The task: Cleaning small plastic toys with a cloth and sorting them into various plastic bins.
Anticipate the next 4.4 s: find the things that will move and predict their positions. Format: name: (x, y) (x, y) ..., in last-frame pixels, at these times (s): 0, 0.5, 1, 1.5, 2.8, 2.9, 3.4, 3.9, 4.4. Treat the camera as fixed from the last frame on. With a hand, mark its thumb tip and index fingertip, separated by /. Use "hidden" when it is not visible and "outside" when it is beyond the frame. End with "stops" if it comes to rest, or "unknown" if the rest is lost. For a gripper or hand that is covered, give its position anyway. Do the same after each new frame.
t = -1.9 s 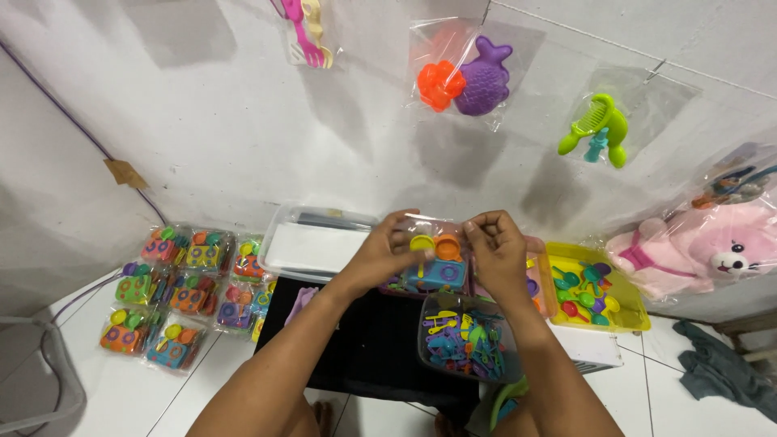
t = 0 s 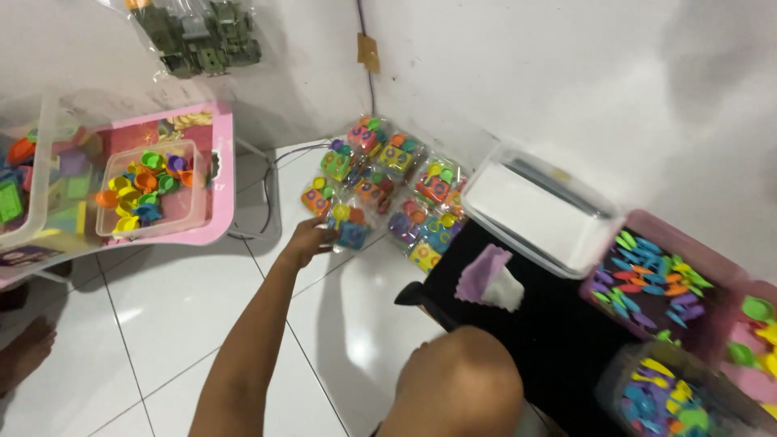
clear bag with blue toy stove set: (350, 227) (378, 232) (217, 249) stops
purple and white cloth: (488, 278) (488, 278) (488, 278) (489, 296) (529, 255) (517, 248) (493, 219) (492, 216) (513, 190)
blue toy stove with green burners: hidden hidden hidden hidden hidden hidden (563, 410) (563, 410) (653, 297)
left hand: (337, 230)/(328, 217) (364, 233)/(363, 216) (368, 218)/(362, 204) (506, 295)/(494, 291) (567, 233)/(568, 242) (556, 222)/(561, 229) (524, 202)/(532, 199) (526, 197)/(533, 195) (544, 203)/(526, 188)

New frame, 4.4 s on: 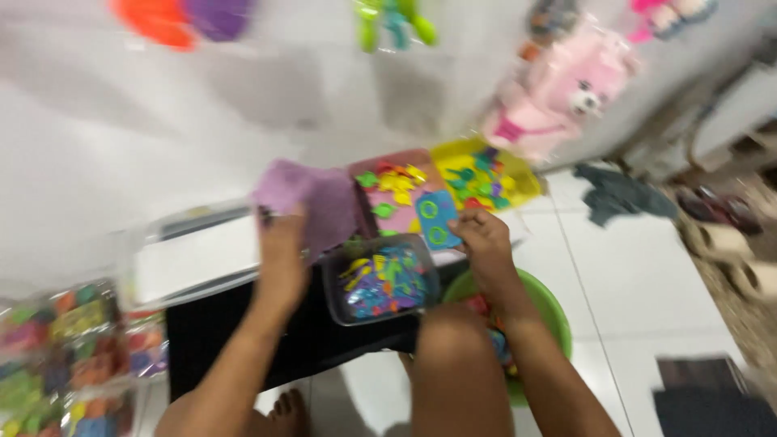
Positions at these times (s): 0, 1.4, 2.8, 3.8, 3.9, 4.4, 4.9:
purple and white cloth: (310, 204) (192, 230) (127, 239) (268, 210) (279, 203) (137, 222) (175, 201)
blue toy stove with green burners: (437, 221) hidden (257, 226) (262, 210) (254, 203) (252, 216) (256, 206)
left hand: (303, 208)/(299, 201) (252, 204)/(247, 193) (232, 219)/(214, 199) (258, 212)/(253, 199) (250, 209)/(249, 199) (263, 216)/(258, 208) (262, 212)/(256, 204)
right hand: (449, 224)/(454, 221) (275, 224)/(271, 186) (269, 228)/(241, 218) (327, 153)/(323, 166) (339, 149)/(338, 157) (261, 205)/(245, 197) (278, 198)/(270, 188)

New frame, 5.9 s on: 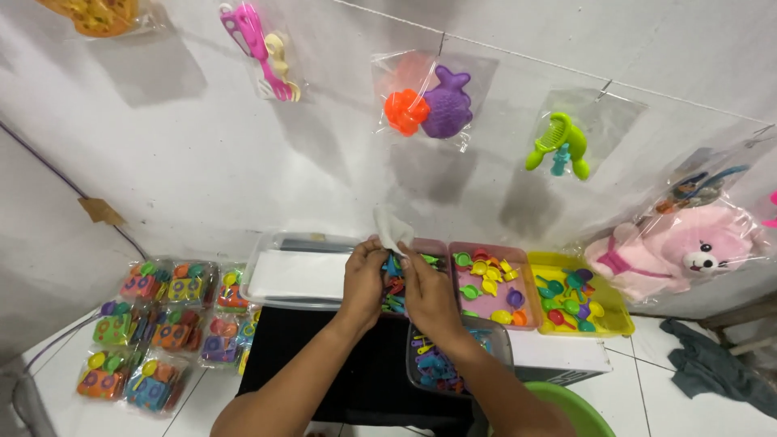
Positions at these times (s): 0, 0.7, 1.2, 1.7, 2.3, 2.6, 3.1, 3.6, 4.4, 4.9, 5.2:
purple and white cloth: (393, 229) (422, 259) (427, 223) (392, 248) (405, 269) (396, 232) (382, 237) (391, 235) (396, 242) (397, 238) (405, 243)
blue toy stove with green burners: (391, 261) (388, 249) (407, 249) (402, 264) (395, 246) (387, 245) (386, 249) (385, 253) (382, 254) (392, 256) (393, 254)
left hand: (386, 255)/(388, 245) (387, 243)/(380, 242) (414, 262)/(412, 248) (407, 270)/(406, 268) (400, 257)/(399, 241) (392, 251)/(389, 238) (381, 256)/(380, 256) (389, 249)/(391, 240) (390, 250)/(379, 241) (403, 256)/(396, 258) (404, 258)/(397, 246)
right hand: (408, 267)/(398, 248) (449, 246)/(438, 247) (424, 250)/(410, 258) (418, 259)/(408, 242) (418, 256)/(408, 277) (408, 266)/(405, 245) (396, 272)/(388, 255) (407, 266)/(398, 251) (415, 259)/(405, 239) (421, 253)/(408, 240) (416, 255)/(403, 252)

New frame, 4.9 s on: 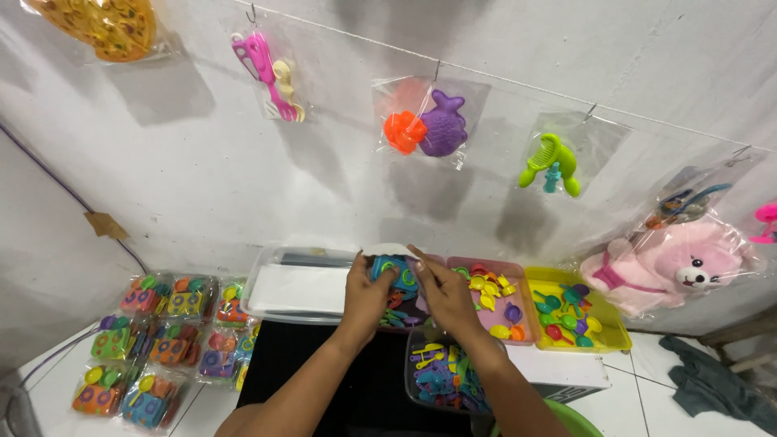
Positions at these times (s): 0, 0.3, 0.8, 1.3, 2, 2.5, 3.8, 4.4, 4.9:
purple and white cloth: (396, 252) (404, 258) (402, 280) (407, 295) (399, 271) (401, 293) (409, 256) (376, 264) (435, 292)
blue toy stove with green burners: (391, 271) (392, 269) (389, 266) (397, 277) (383, 277) (390, 284) (388, 293) (374, 302) (365, 308)
left hand: (402, 271)/(395, 272) (403, 272)/(396, 261) (405, 276)/(399, 269) (401, 286)/(403, 277) (394, 285)/(384, 284) (405, 291)/(393, 279) (368, 249)/(385, 254) (334, 246)/(370, 249) (373, 301)/(373, 295)
right hand: (419, 268)/(407, 254) (415, 269)/(401, 266) (410, 272)/(399, 257) (410, 272)/(401, 259) (395, 286)/(389, 265) (402, 283)/(396, 267) (394, 280)/(388, 261) (368, 301)/(360, 285) (472, 262)/(470, 271)

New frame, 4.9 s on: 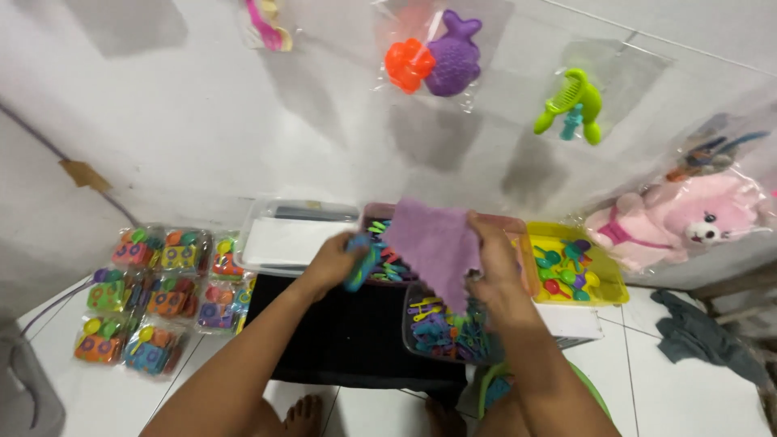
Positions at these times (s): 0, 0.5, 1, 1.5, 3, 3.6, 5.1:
purple and white cloth: (435, 245) (605, 246) (570, 295) (555, 285) (414, 248) (424, 245) (427, 235)
blue toy stove with green burners: (361, 261) (371, 320) stops
small teal toy pan: hidden hidden hidden hidden (413, 228) (438, 241) hidden
left hand: (369, 253)/(369, 248) (361, 317)/(365, 306) (387, 321)/(382, 301) (397, 292)/(394, 275) (413, 243)/(405, 225) (431, 253)/(434, 233) (420, 241)/(417, 248)
right hand: (475, 214)/(473, 223) (665, 220)/(642, 223) (568, 278)/(571, 273) (550, 267)/(549, 264) (431, 252)/(422, 223) (446, 242)/(451, 196) (427, 245)/(424, 229)

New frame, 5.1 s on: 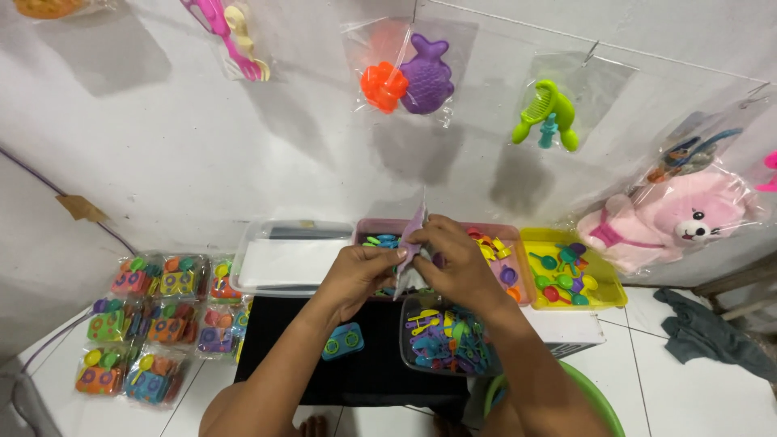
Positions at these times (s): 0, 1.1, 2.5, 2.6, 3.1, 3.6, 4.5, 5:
purple and white cloth: (412, 246) (390, 226) (544, 247) (515, 263) (484, 269) (431, 287) (421, 275) (405, 237)
small yellow toy cup: hidden hidden hidden hidden hidden (418, 259) (407, 244) (390, 250)
left hand: (406, 253)/(405, 260) (393, 243)/(382, 228) (379, 345)/(384, 317) (383, 340)/(387, 309) (388, 290)/(389, 270) (416, 272)/(422, 251) (398, 264)/(407, 255) (379, 236)/(393, 246)
right hand: (413, 257)/(408, 240) (399, 255)/(403, 233) (535, 243)/(529, 234) (515, 249)/(509, 244) (481, 263)/(486, 265) (426, 258)/(427, 254) (423, 242)/(416, 224) (421, 250)/(415, 225)

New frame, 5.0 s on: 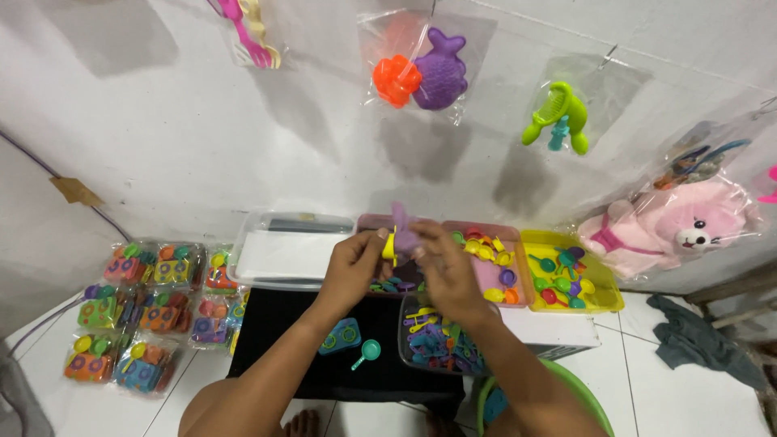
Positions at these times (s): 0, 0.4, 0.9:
purple and white cloth: (406, 235) (410, 279) (405, 239)
small yellow toy cup: (390, 248) (398, 248) (379, 219)
left hand: (379, 234)/(392, 243) (400, 262)/(406, 237) (377, 227)/(360, 212)

